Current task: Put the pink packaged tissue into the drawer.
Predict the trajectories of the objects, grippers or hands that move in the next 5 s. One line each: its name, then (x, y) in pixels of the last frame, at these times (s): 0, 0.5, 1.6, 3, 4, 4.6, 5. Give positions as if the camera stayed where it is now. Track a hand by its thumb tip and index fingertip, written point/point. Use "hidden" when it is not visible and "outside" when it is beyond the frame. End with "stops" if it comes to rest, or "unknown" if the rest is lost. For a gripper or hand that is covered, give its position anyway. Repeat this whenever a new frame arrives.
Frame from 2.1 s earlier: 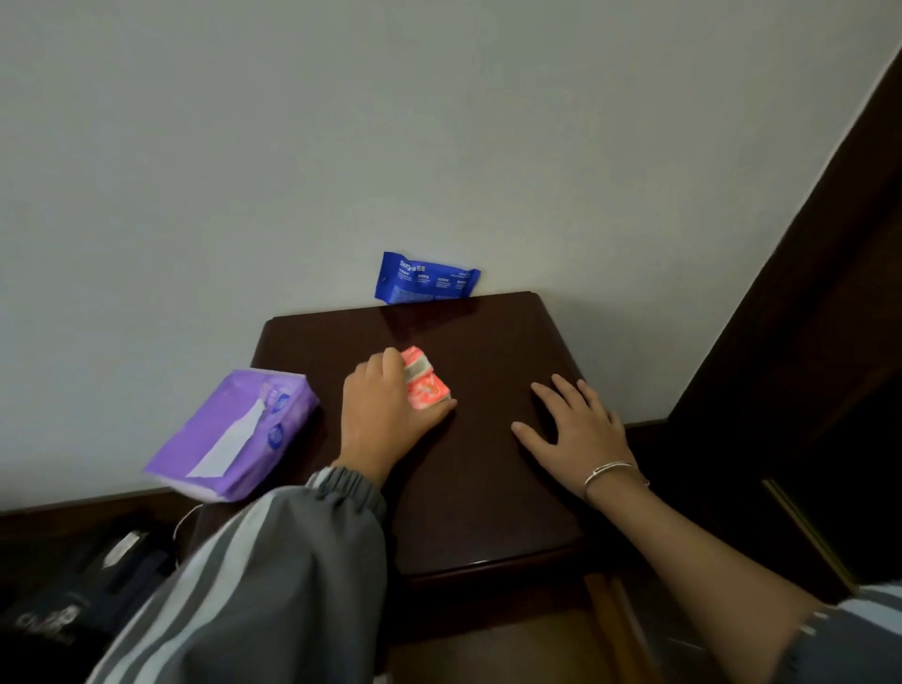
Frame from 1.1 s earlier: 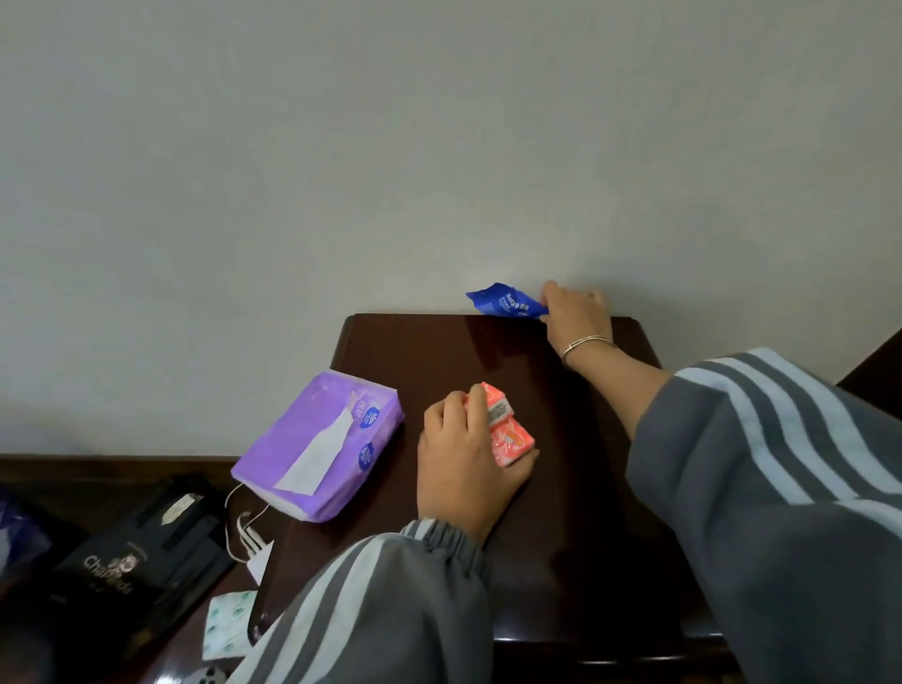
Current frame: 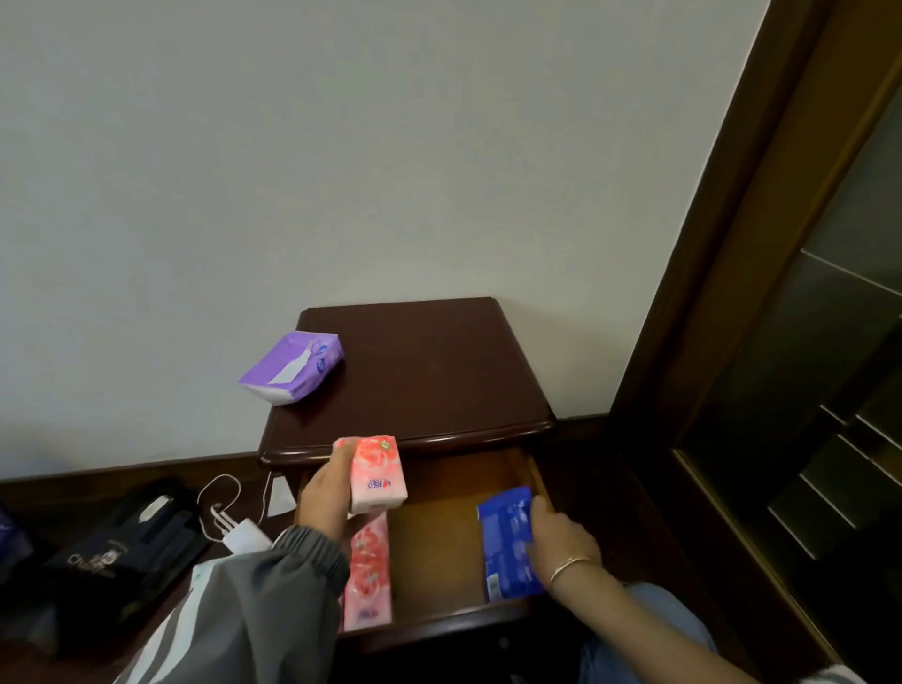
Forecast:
pink pocket tissue pack: (375, 472) (371, 533) (412, 582) stops
purple tissue pack: (293, 367) (293, 367) (293, 367) (415, 423) (436, 509) (413, 504) (403, 510)
left hand: (363, 443)/(373, 462) (360, 500)/(375, 512) (308, 571)/(298, 554) (400, 469)/(395, 466) (311, 561)/(305, 556) (295, 564)/(303, 559) (294, 566)/(304, 556)
right hand: (530, 533)/(529, 517) (452, 527)/(454, 541) (406, 592)/(421, 574) (490, 502)/(479, 523) (469, 493)/(469, 491) (443, 491)/(453, 487) (418, 533)/(423, 508)

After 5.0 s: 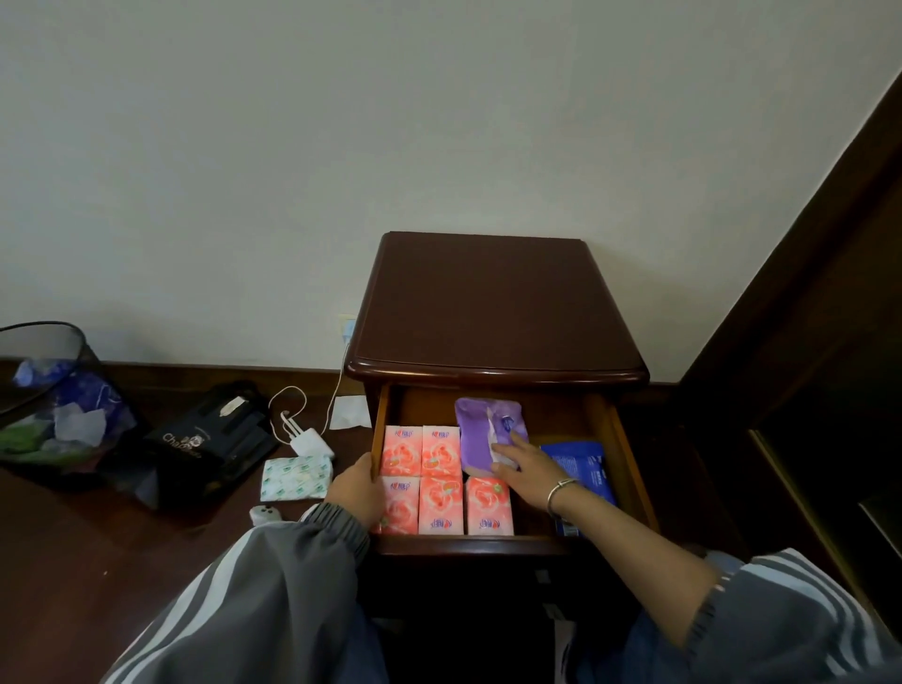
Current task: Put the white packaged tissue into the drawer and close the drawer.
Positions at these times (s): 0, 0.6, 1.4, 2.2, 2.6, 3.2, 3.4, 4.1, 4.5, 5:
white tissue pack with green print: (296, 478) (296, 478) (280, 469) (299, 475) (322, 483) (158, 415) (152, 410) (617, 482) (620, 463) (576, 437)
left hand: (373, 470)/(380, 464) (218, 465)/(219, 450) (263, 488)/(246, 484) (284, 485)/(276, 474) (308, 487)/(288, 492) (124, 414)/(136, 401) (110, 379)/(123, 369) (366, 476)/(354, 464) (487, 460)/(488, 426) (513, 466)/(508, 440)
right hand: (490, 462)/(493, 440) (326, 417)/(326, 414) (299, 469)/(295, 448) (322, 463)/(322, 451) (332, 496)/(337, 476) (199, 386)/(205, 386) (208, 385)/(204, 384) (650, 510)/(650, 503) (646, 491)/(648, 480) (594, 459)/(596, 447)

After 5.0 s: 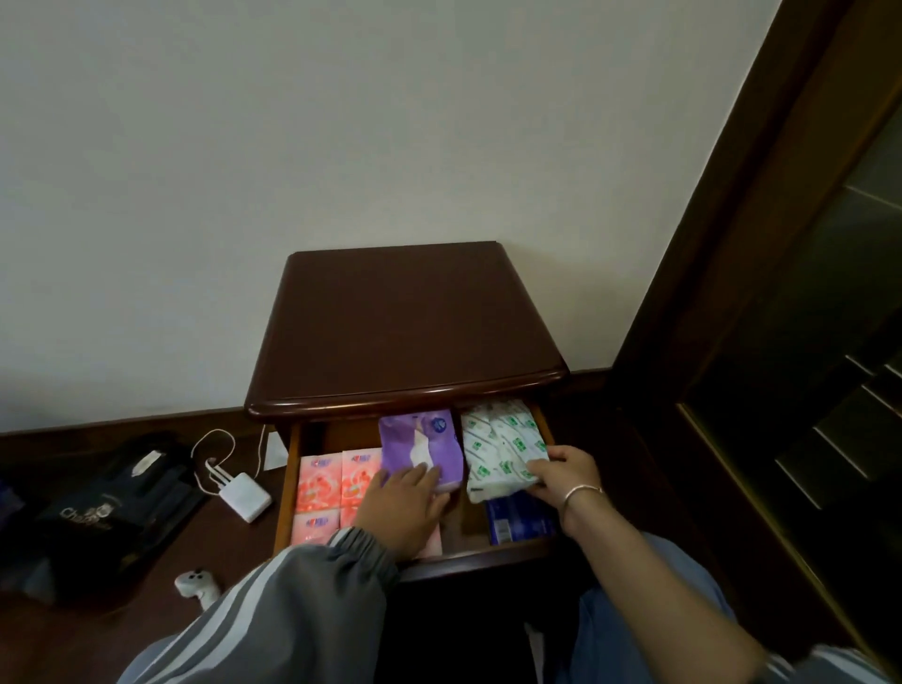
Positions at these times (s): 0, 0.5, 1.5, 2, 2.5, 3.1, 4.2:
white tissue pack with green print: (503, 448) (492, 440) (488, 429) hidden hidden hidden hidden
dark wooden drawer: (423, 489) (423, 489) (425, 490) (424, 428) (425, 417) (416, 426) (416, 426)
dark wooden drawer: hidden hidden hidden (432, 538) (432, 538) (432, 538) (419, 454)
left hand: (444, 490)/(439, 461) (444, 493)/(439, 458) (376, 599)/(372, 464) (375, 443)/(336, 391) (358, 433)/(333, 388) (387, 605)/(394, 637) (314, 461)/(360, 458)
right hand: (525, 468)/(527, 454) (496, 487)/(498, 442) (519, 566)/(535, 447) (486, 441)/(522, 349) (484, 409)/(522, 358) (510, 590)/(491, 623) (527, 440)/(483, 449)

